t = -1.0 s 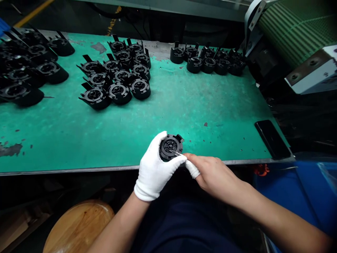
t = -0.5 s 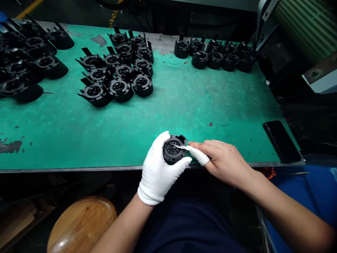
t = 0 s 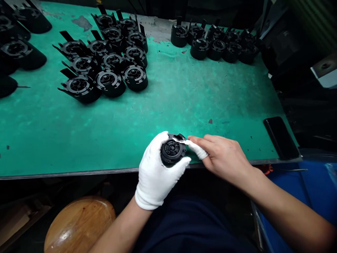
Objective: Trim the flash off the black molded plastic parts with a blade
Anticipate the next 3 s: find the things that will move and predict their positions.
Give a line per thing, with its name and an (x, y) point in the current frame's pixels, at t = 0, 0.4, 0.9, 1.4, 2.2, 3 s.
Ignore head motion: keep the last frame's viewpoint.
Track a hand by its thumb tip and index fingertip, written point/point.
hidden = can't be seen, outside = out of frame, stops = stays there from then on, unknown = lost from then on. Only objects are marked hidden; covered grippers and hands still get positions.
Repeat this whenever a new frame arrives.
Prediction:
small metal trimming blade: (183, 141) (193, 156) (189, 149) (189, 149) (188, 152) (183, 155)
left hand: (186, 159)/(169, 138) (189, 156)/(169, 142) (189, 155)/(169, 140) (178, 161)/(169, 133) (184, 161)/(169, 136) (187, 161)/(171, 138)
right hand: (201, 150)/(188, 139) (209, 163)/(196, 153) (205, 160)/(194, 149) (204, 154)/(193, 147) (205, 160)/(191, 154) (204, 165)/(186, 157)

